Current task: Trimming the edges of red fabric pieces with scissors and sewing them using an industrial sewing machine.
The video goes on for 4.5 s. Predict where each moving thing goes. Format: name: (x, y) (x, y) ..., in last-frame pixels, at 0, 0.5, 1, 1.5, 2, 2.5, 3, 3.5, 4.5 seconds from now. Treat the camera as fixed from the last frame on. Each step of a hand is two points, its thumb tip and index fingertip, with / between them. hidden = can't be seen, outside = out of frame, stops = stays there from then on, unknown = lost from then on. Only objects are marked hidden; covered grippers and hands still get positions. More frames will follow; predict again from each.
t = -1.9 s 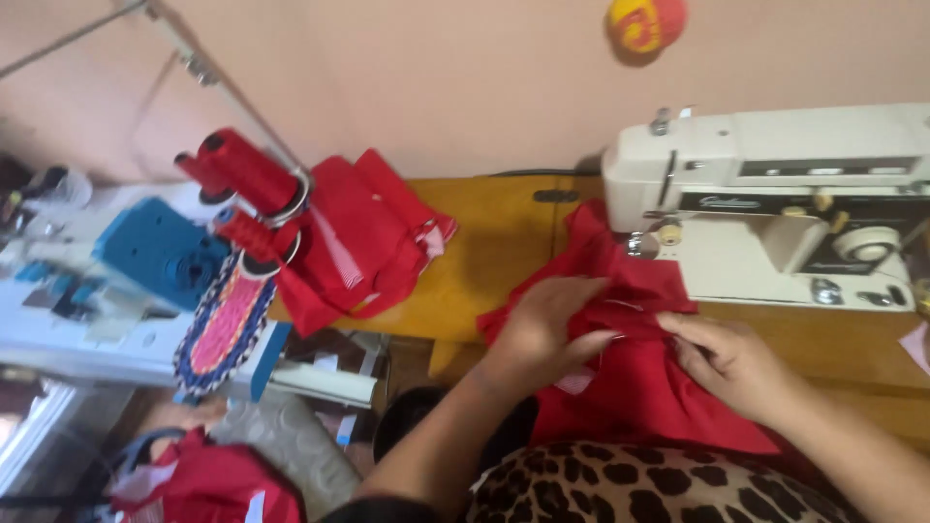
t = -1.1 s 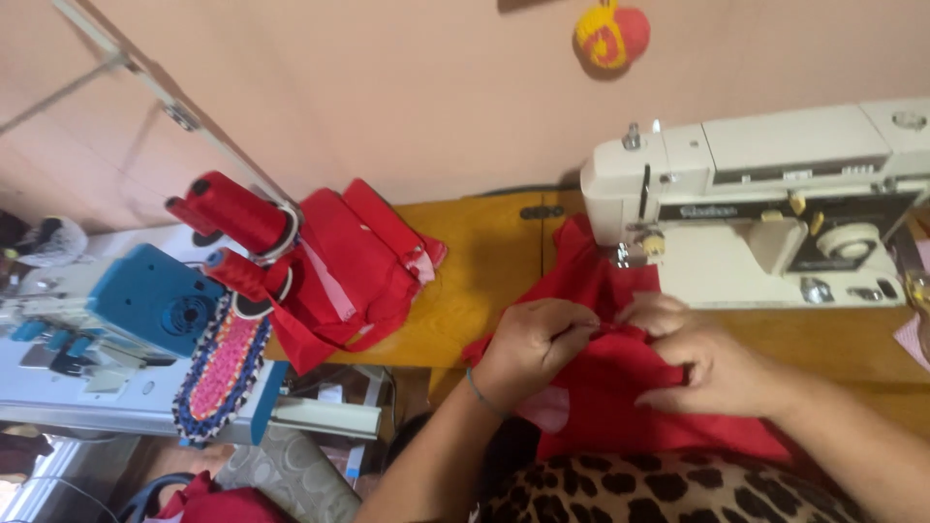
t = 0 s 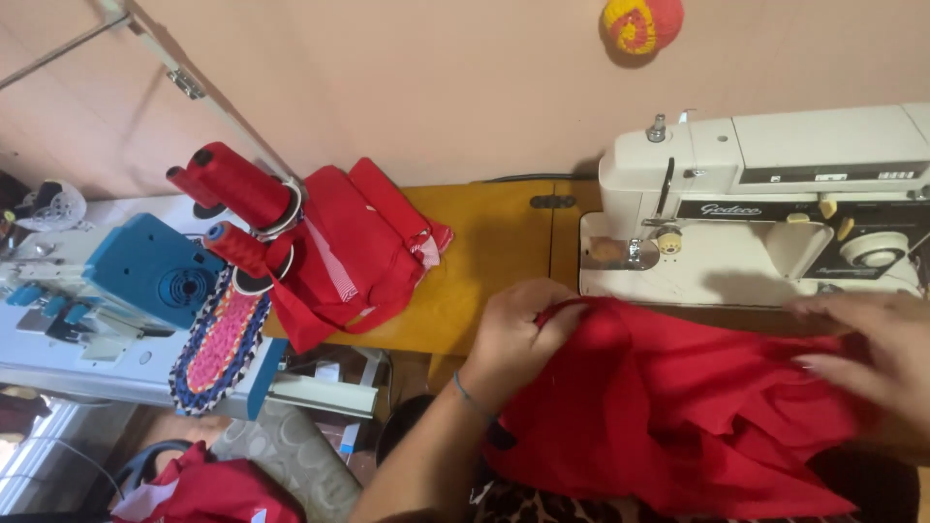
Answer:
red fabric garment piece: (668, 407) (649, 373) (666, 393) (644, 399) (649, 396) (639, 396) (634, 398) (666, 403) (681, 402)
left hand: (576, 305)/(576, 310) (553, 269)/(557, 274) (557, 290)/(564, 291) (556, 328)/(557, 327) (538, 305)/(539, 316) (545, 301)/(549, 311) (567, 330)/(576, 315) (588, 340)/(612, 344) (663, 380)/(662, 377)
right hand: (793, 363)/(789, 327) (680, 434)/(667, 408) (701, 338)/(698, 330) (641, 336)/(627, 341) (634, 322)/(650, 338) (636, 328)/(635, 307) (637, 341)/(629, 341) (685, 368)/(678, 364) (708, 406)/(703, 401)

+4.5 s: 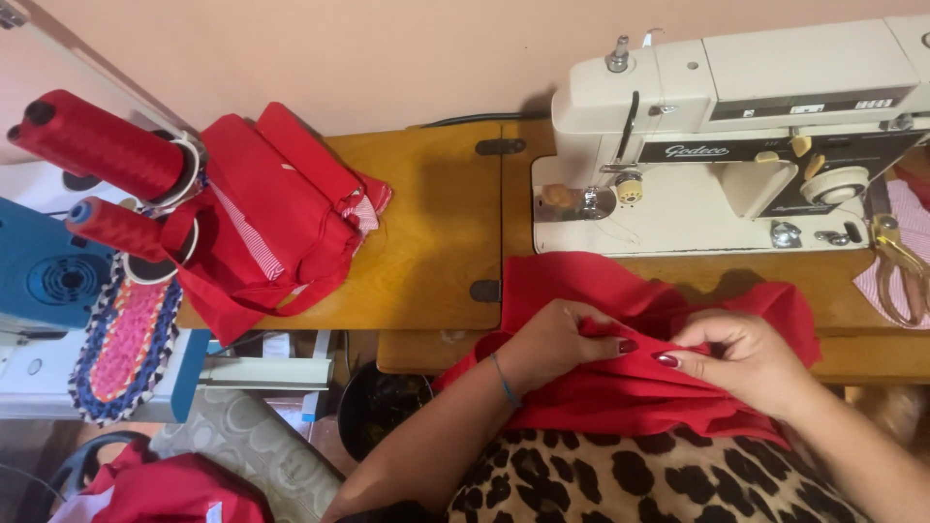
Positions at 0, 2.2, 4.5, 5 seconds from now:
red fabric garment piece: (647, 363) (660, 342) (641, 380) (630, 375)
gold-handled scissors: (889, 247) (889, 247) (734, 336) (710, 334)
left hand: (630, 347)/(628, 342) (605, 338)/(621, 334) (604, 339)/(624, 329) (596, 343)/(609, 338)

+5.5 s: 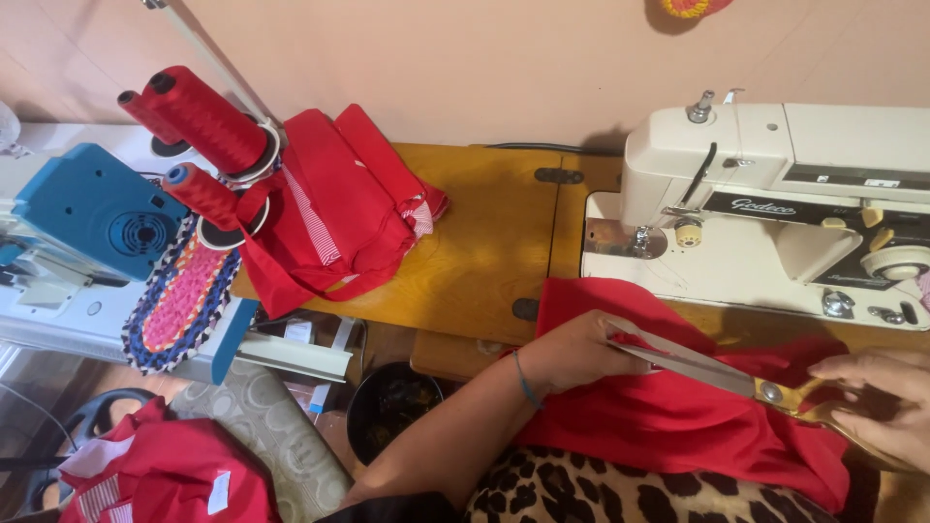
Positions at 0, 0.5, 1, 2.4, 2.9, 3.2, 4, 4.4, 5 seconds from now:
red fabric garment piece: (676, 410) (672, 410) (671, 411) (667, 410) (668, 408) (668, 410) (667, 410) (668, 407) (603, 373)
gold-handled scissors: (770, 392) (777, 395) (752, 388) (740, 384) (738, 382) (738, 382) (725, 382) (719, 371) (590, 297)
left hand: (651, 370)/(659, 368) (640, 355)/(650, 348) (644, 360)/(657, 347) (645, 359)/(659, 344) (645, 360)/(665, 344) (634, 346)/(658, 341) (631, 350)/(654, 339) (629, 334)/(653, 330) (533, 280)/(531, 292)
right hand: (813, 418)/(810, 368) (812, 419)/(812, 374) (798, 411)/(787, 366) (780, 414)/(776, 369) (785, 413)/(778, 370) (778, 415)/(774, 369) (762, 416)/(759, 368) (764, 401)/(752, 368) (621, 320)/(611, 314)

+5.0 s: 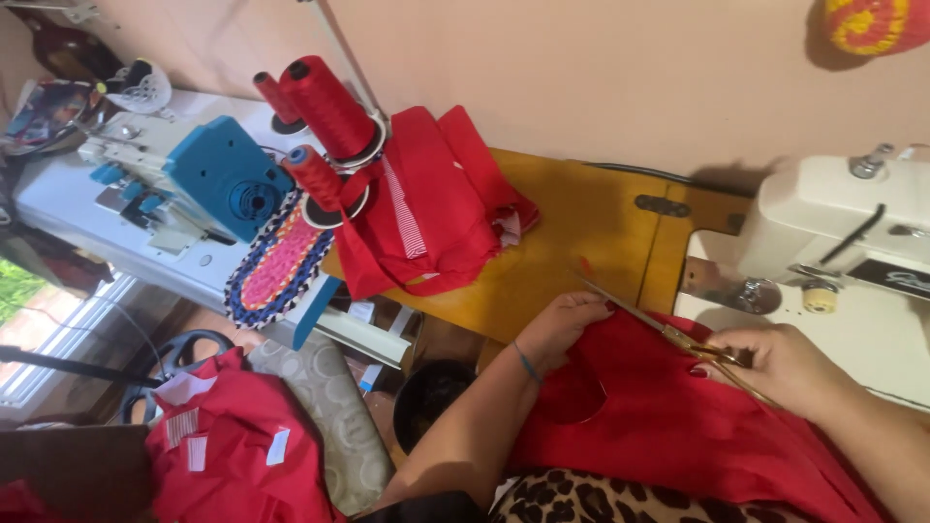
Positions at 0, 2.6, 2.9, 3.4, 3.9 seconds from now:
red fabric garment piece: (676, 421) (700, 433) (707, 400) (710, 455) (817, 467)
left hand: (613, 308)/(610, 320) (512, 422)/(519, 415) (524, 416)/(538, 401) (595, 452)/(590, 427) (617, 413)/(622, 363)

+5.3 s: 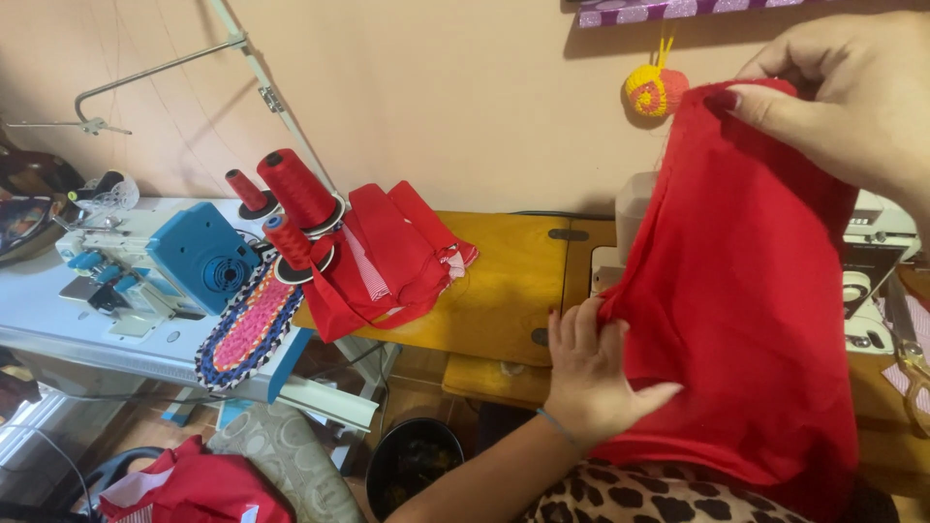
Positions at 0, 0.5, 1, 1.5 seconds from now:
red fabric garment piece: (741, 298) (740, 304) (728, 272) (672, 331)
left hand: (675, 393)/(622, 328) (635, 339)/(628, 318) (653, 294)/(624, 264) (471, 267)/(488, 251)
right hand: (724, 95)/(740, 101) (747, 82)/(754, 93) unknown

